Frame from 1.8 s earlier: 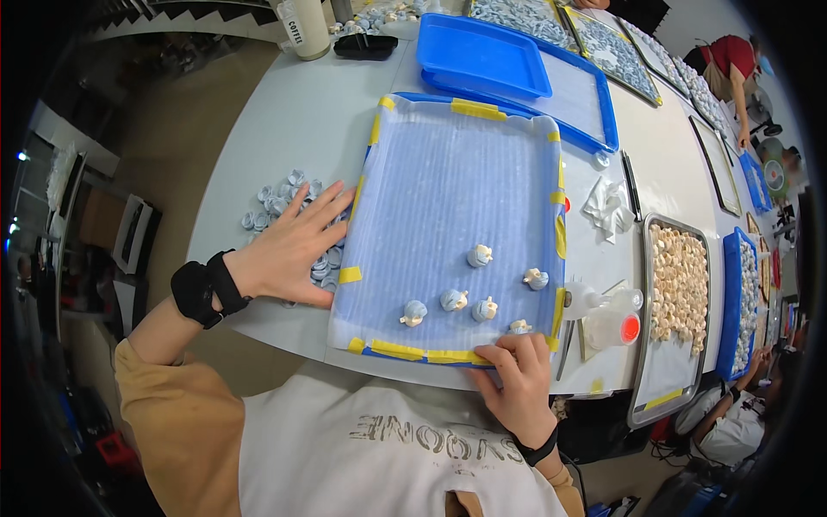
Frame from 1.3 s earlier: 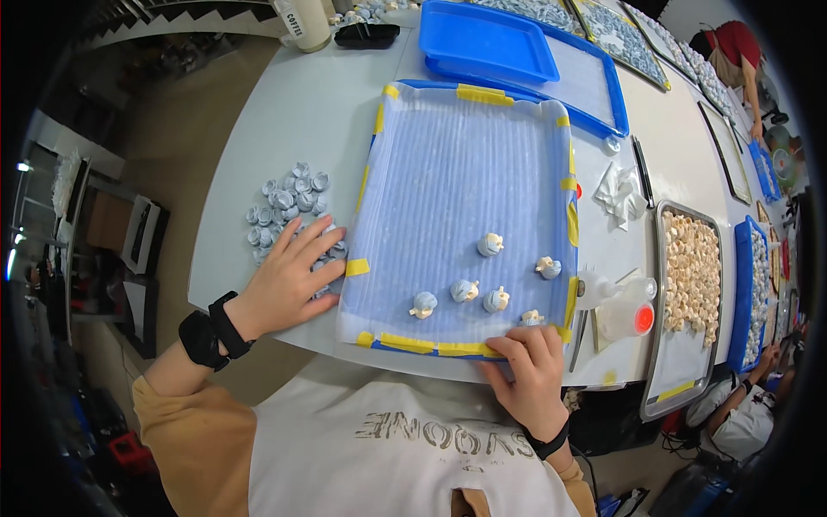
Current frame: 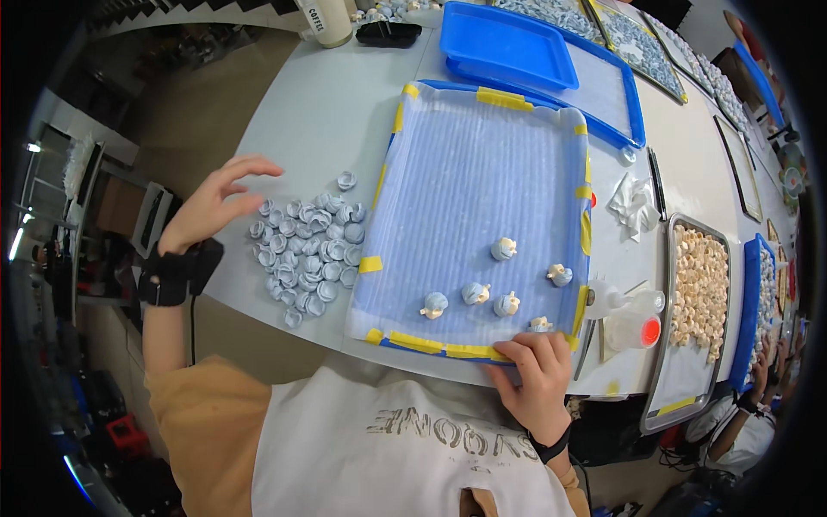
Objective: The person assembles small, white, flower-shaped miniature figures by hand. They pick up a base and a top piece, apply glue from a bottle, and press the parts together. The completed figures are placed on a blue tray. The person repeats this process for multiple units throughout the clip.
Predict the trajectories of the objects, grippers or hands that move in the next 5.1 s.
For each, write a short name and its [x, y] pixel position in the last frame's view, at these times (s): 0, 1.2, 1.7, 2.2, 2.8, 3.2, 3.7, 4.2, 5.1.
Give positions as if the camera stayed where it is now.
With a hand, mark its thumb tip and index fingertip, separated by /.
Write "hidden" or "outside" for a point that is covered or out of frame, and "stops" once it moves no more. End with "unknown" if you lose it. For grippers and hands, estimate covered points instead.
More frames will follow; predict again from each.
handful of light blue shell pieces: hidden [270, 295] [360, 364] [493, 376] [474, 379] [471, 361] [470, 343] [489, 365] [426, 339]
cream figurine head: hidden hidden hidden hidden [534, 401] [661, 340] [655, 342] [532, 380] hidden
left hand: [269, 220]/[282, 180] [276, 294]/[271, 275] [368, 378]/[387, 349] [514, 400]/[533, 377] [492, 403]/[497, 372] [487, 378]/[487, 346] [480, 356]/[489, 327] [506, 385]/[514, 356] [437, 361]/[451, 329]
right hand: [495, 365]/[504, 349] [490, 365]/[500, 347] [682, 349]/[691, 334] [544, 406]/[552, 389] [534, 406]/[563, 377] [660, 350]/[668, 332] [648, 352]/[665, 341] [527, 396]/[549, 375] [486, 363]/[525, 318]

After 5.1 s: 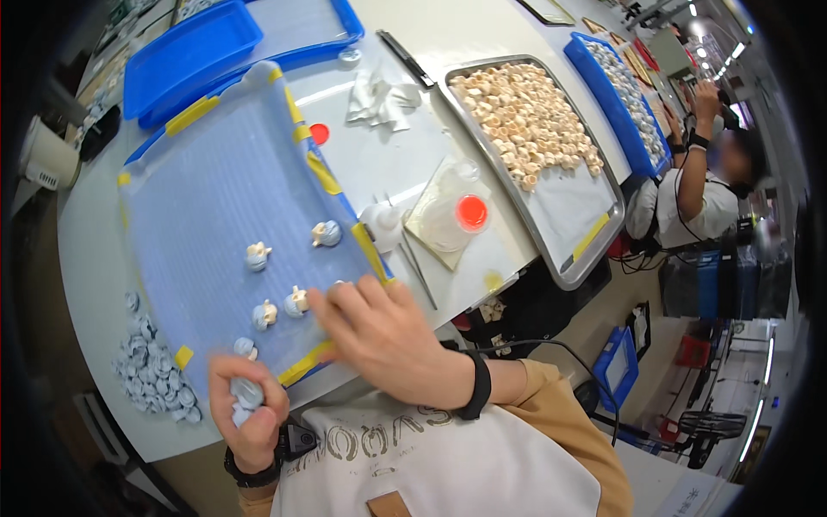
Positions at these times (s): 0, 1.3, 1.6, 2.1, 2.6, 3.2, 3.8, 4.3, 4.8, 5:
handful of light blue shell pieces: [247, 398] [309, 414] [334, 393] [328, 393] [325, 388] [322, 380] [308, 393] [295, 392] [282, 390] [307, 378]
cream figurine head: hidden hidden [452, 319] [489, 211] [487, 210] [493, 227] [356, 369] [353, 337] [347, 281] [347, 281]
left hand: [268, 410]/[264, 370] [337, 415]/[345, 406] [330, 393]/[362, 377] [359, 407]/[352, 367] [346, 390]/[348, 348] [341, 388]/[340, 344] [343, 384]/[328, 323] [223, 395]/[256, 401] [305, 395]/[314, 384] [336, 389]/[338, 360]
right hand: [334, 363]/[324, 303] [361, 427]/[331, 407] [449, 329]/[448, 298] [487, 223]/[490, 201] [486, 223]/[493, 201] [483, 246]/[505, 222] [370, 389]/[359, 357] [349, 366]/[361, 324] [553, 162]/[554, 158] [528, 185]/[531, 176]

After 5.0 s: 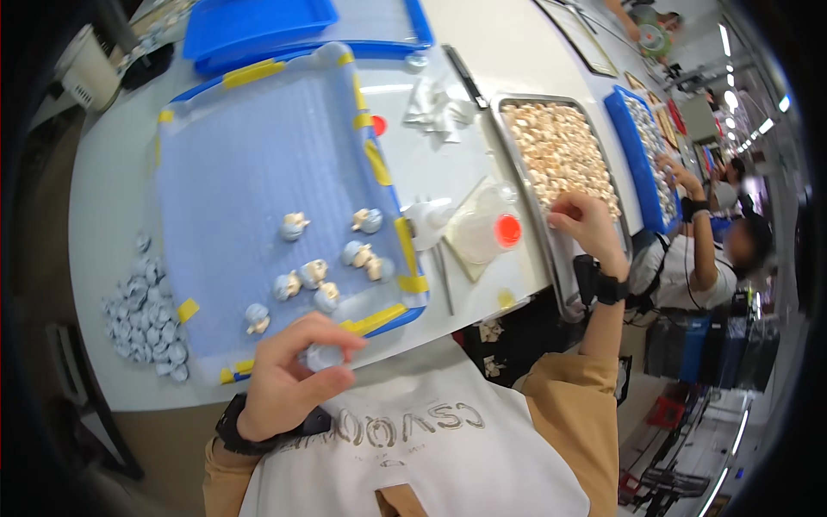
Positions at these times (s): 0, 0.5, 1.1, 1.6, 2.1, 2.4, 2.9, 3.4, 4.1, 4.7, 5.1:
handful of light blue shell pieces: [322, 357] [372, 387] [340, 363] [343, 354] [352, 354] [328, 370] hidden hidden hidden [262, 341] [238, 311]
cream figurine head: hidden hidden [534, 235] [518, 232] [400, 355] [379, 360] [351, 339] [345, 355] [353, 341] [354, 310] [355, 282]
left hand: [349, 373]/[357, 345] [386, 407]/[404, 372] [364, 388]/[360, 340] [358, 375]/[358, 334] [364, 371]/[369, 329] [363, 370]/[368, 331] [337, 340]/[347, 304] [312, 342]/[327, 317] [339, 338]/[366, 352] [259, 352]/[266, 301] [223, 327]/[233, 276]
right hand: [552, 218]/[557, 210] [437, 414]/[441, 375] [535, 248]/[544, 223] [516, 244]/[527, 223] [397, 378]/[407, 342] [380, 386]/[379, 341] [336, 362]/[354, 321] [334, 375]/[346, 317] [351, 362]/[359, 319] [367, 329]/[355, 289] [609, 222]/[621, 193]

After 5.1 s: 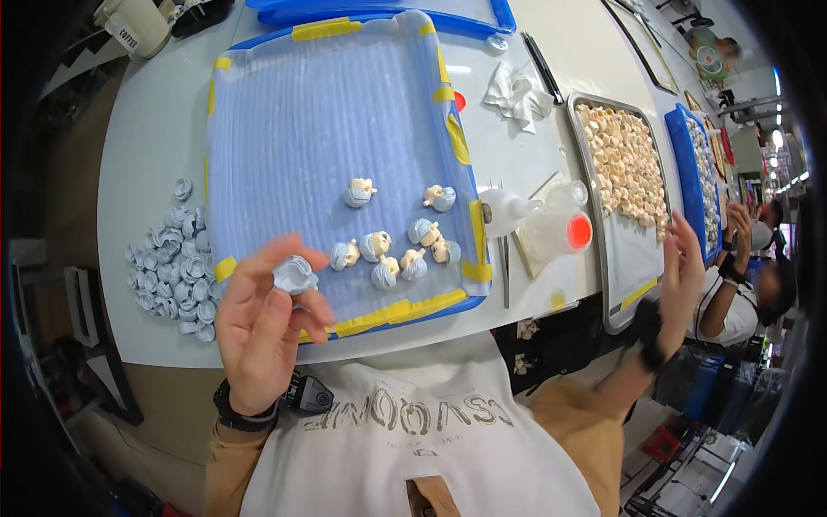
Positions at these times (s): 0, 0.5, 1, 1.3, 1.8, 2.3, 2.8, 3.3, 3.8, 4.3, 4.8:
handful of light blue shell pieces: [295, 275] [298, 294] [413, 375] [415, 369] [419, 359] [423, 350] [420, 341] [414, 329] [426, 331] [408, 344] [429, 325]
cream figurine head: hidden [631, 223] [597, 253] [559, 283] [432, 363] [600, 301] [583, 234] [589, 241] [447, 350] [420, 351] [436, 318]
left hand: [276, 291]/[293, 236] [292, 315]/[291, 260] [404, 392]/[431, 360] [405, 391]/[415, 367] [417, 378]/[435, 351] [415, 373]/[446, 327] [408, 364]/[428, 302] [402, 353]/[415, 305] [411, 355]/[416, 305] [403, 373]/[390, 299] [361, 388]/[350, 285]
right hand: [661, 241]/[675, 215] [626, 228]/[634, 214] [459, 419]/[452, 407] [422, 395]/[415, 365] [444, 377]/[433, 358] [578, 304]/[612, 277] [586, 245]/[586, 220] [587, 257]/[601, 235] [446, 365]/[466, 336] [417, 387]/[432, 329] [414, 333]/[437, 292]

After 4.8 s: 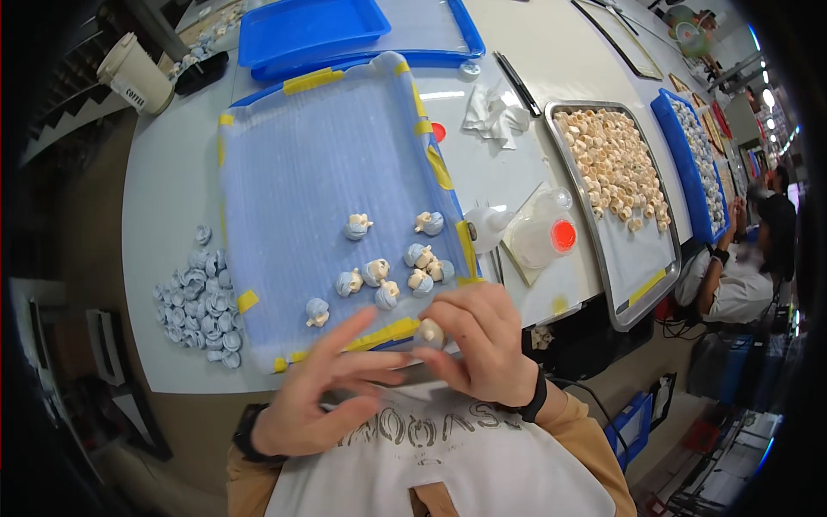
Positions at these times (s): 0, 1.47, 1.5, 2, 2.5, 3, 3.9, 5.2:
handful of light blue shell pieces: [425, 339] [437, 391] [436, 391] [438, 387] [400, 384] [248, 382] [359, 391] [379, 390]
cream figurine head: [430, 332] [441, 376] [440, 376] [442, 372] [408, 373] [243, 366] [372, 379] [390, 372]
crumpled white tissue: [500, 116] [500, 116] [500, 116] [500, 116] [500, 116] [500, 116] [527, 122] [506, 369]
left hand: [362, 397]/[350, 308] [415, 407]/[421, 335] [415, 406]/[421, 334] [419, 401]/[424, 337] [396, 398]/[407, 331] [231, 399]/[244, 334] [349, 397]/[361, 334] [375, 422]/[368, 350]
right hand: [413, 347]/[429, 308] [419, 435]/[443, 362] [419, 434]/[443, 362] [423, 432]/[445, 359] [434, 446]/[443, 363] [599, 488]/[611, 496] [551, 106]/[550, 97] [513, 379]/[514, 370]

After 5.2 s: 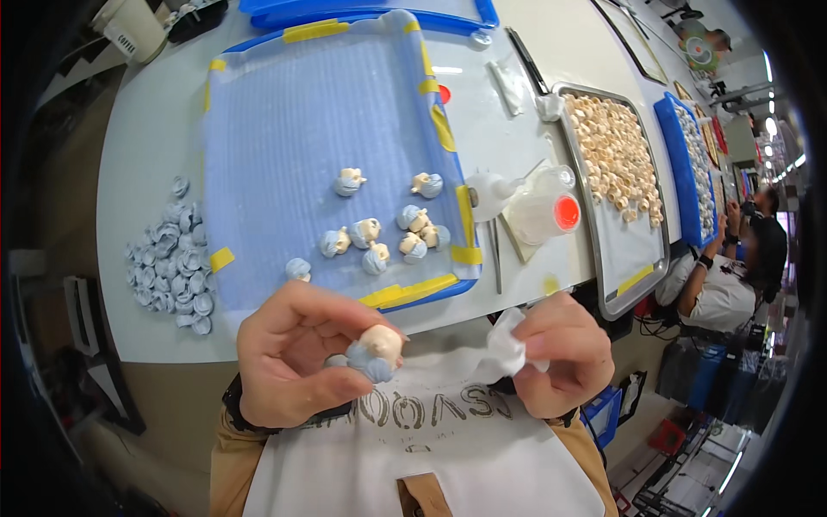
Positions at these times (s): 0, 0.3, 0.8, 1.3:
handful of light blue shell pieces: [370, 363] [382, 355] [356, 325] hidden
cream figurine head: [382, 343] [400, 344] [365, 314] [366, 286]
crumpled white tissue: [507, 346] [415, 371] [625, 132] [559, 115]
left hand: [364, 400]/[357, 316] [385, 396]/[379, 321] [356, 337]/[363, 297] [351, 311]/[366, 279]
right hand: [510, 358]/[519, 347] [445, 376]/[440, 360] [632, 125]/[637, 120] [604, 122]/[600, 101]

